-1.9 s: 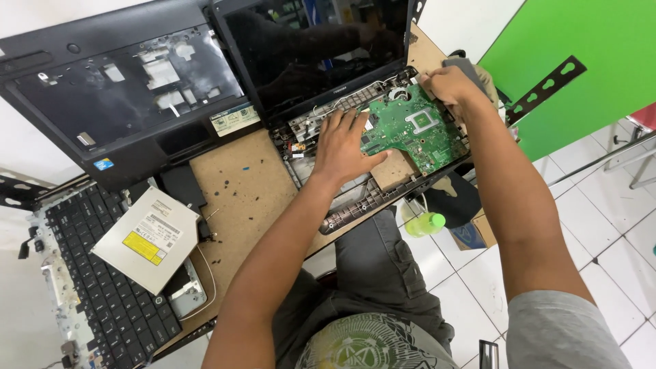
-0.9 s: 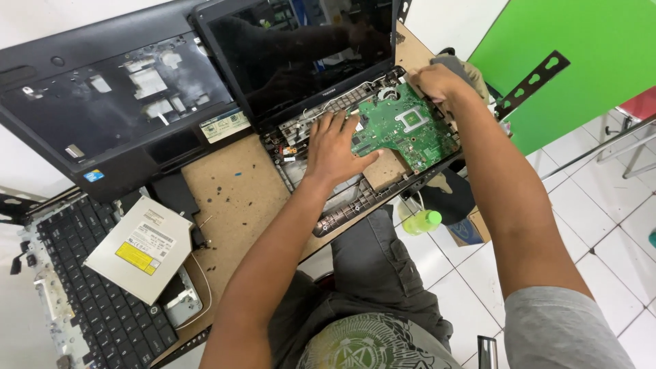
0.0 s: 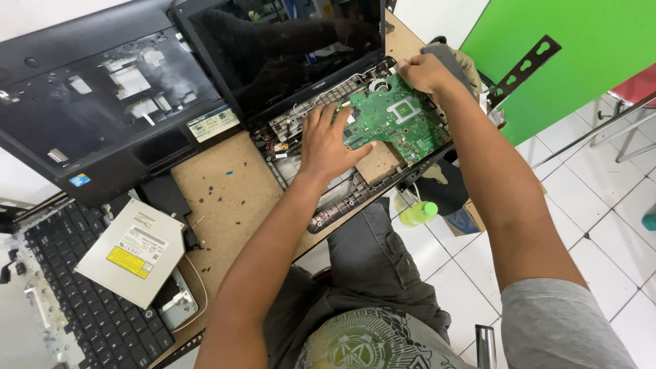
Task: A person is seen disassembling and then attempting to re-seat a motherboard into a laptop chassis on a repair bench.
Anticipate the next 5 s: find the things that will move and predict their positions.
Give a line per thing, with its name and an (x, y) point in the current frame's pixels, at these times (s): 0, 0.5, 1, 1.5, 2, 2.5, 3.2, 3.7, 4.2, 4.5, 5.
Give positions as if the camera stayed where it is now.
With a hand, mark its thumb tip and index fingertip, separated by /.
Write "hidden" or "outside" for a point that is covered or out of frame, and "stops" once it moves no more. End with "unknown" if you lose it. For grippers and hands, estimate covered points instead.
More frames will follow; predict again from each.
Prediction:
small red-handled screwdriver: hidden hidden hidden hidden hidden hidden hidden (401, 55) (405, 55) (413, 56) (415, 61)
right hand: (398, 62)/(403, 73) (398, 63)/(401, 69) (384, 69)/(410, 71) (385, 69)/(397, 66) (392, 71)/(394, 62) (385, 70)/(397, 52) (383, 72)/(401, 49) (384, 65)/(395, 69) (390, 63)/(394, 71) (397, 69)/(409, 70) (404, 67)/(405, 76)

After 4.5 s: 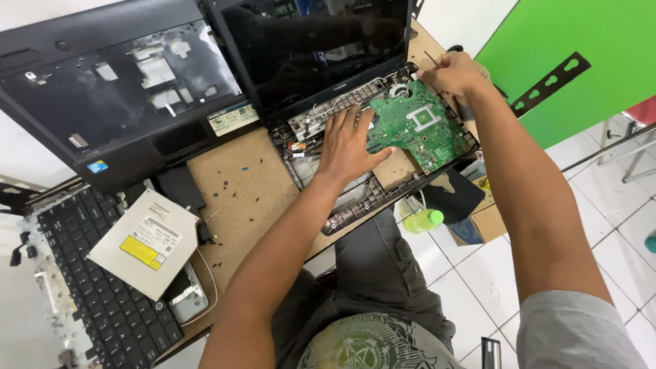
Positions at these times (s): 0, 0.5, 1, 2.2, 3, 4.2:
right hand: (419, 76)/(432, 78) (426, 75)/(427, 84) (425, 83)/(427, 82) (422, 76)/(422, 82) (414, 83)/(416, 84) (412, 80)/(424, 87)

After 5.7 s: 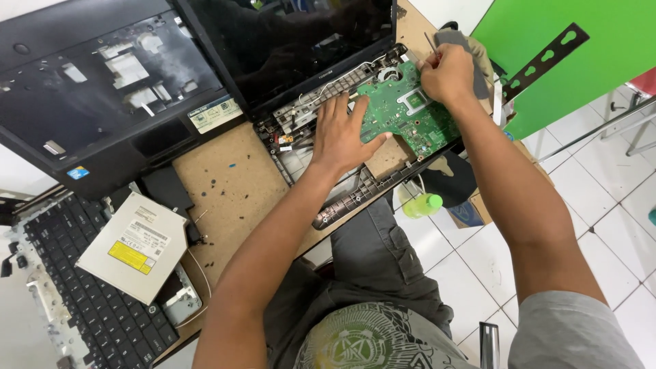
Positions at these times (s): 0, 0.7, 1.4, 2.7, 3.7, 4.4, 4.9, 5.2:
left hand: (389, 133)/(364, 98) (385, 138)/(360, 103) (386, 137)/(364, 108) (384, 140)/(355, 103) (385, 139)/(355, 113) (380, 144)/(352, 104) (371, 145)/(334, 117) (354, 134)/(337, 122)

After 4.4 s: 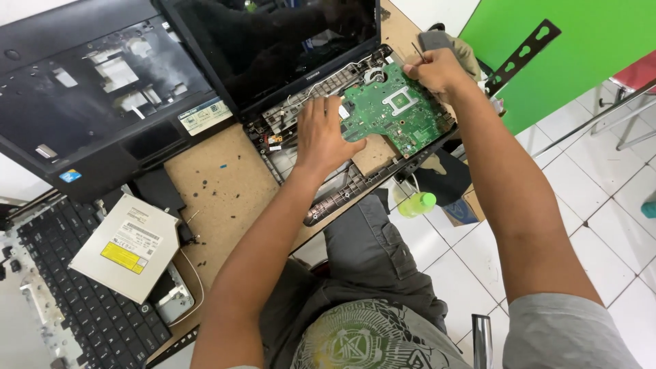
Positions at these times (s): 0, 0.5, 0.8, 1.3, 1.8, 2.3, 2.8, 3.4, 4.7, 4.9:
left hand: (366, 141)/(338, 103) (356, 142)/(320, 116) (338, 130)/(323, 120) (325, 131)/(320, 124) (333, 137)/(336, 129) (341, 142)/(342, 127) (371, 139)/(348, 123) (329, 133)/(326, 128) (341, 138)/(331, 134) (330, 143)/(321, 142)

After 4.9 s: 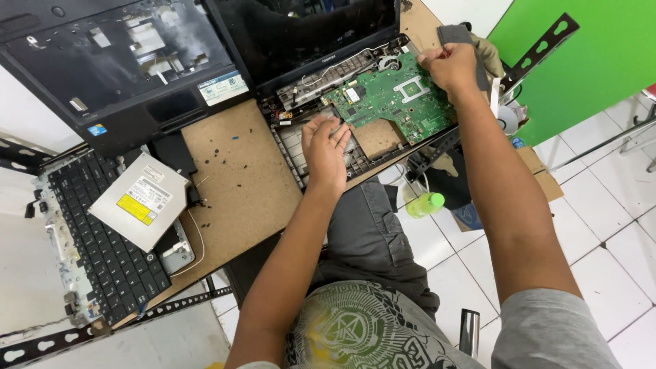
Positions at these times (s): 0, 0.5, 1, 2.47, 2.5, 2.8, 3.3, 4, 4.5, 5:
left hand: (335, 122)/(326, 120) (346, 128)/(335, 122) (347, 132)/(335, 128) (357, 136)/(347, 122) (358, 137)/(348, 122) (360, 140)/(352, 122) (367, 141)/(361, 123) (352, 126)/(345, 115) (366, 133)/(361, 119) (377, 140)/(370, 121)

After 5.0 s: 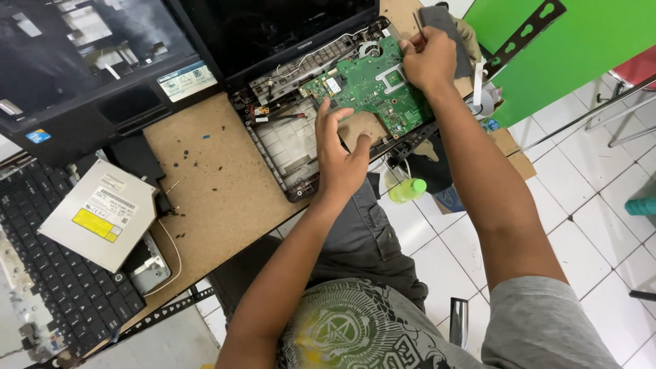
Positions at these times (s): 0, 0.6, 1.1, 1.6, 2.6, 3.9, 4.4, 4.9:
small red-handled screwdriver: (422, 36) (419, 33) (407, 18) (398, 15) (408, 12) stops
left hand: (365, 134)/(357, 114) (367, 130)/(349, 102) (358, 127)/(346, 103) (363, 127)/(350, 102) (371, 49)/(370, 37) (374, 43)/(370, 35) (373, 38)/(369, 31) (372, 45)/(377, 39)
right hand: (403, 42)/(411, 51) (405, 40)/(406, 48) (382, 29)/(406, 40) (383, 26)/(402, 20) (394, 23)/(398, 29) stops

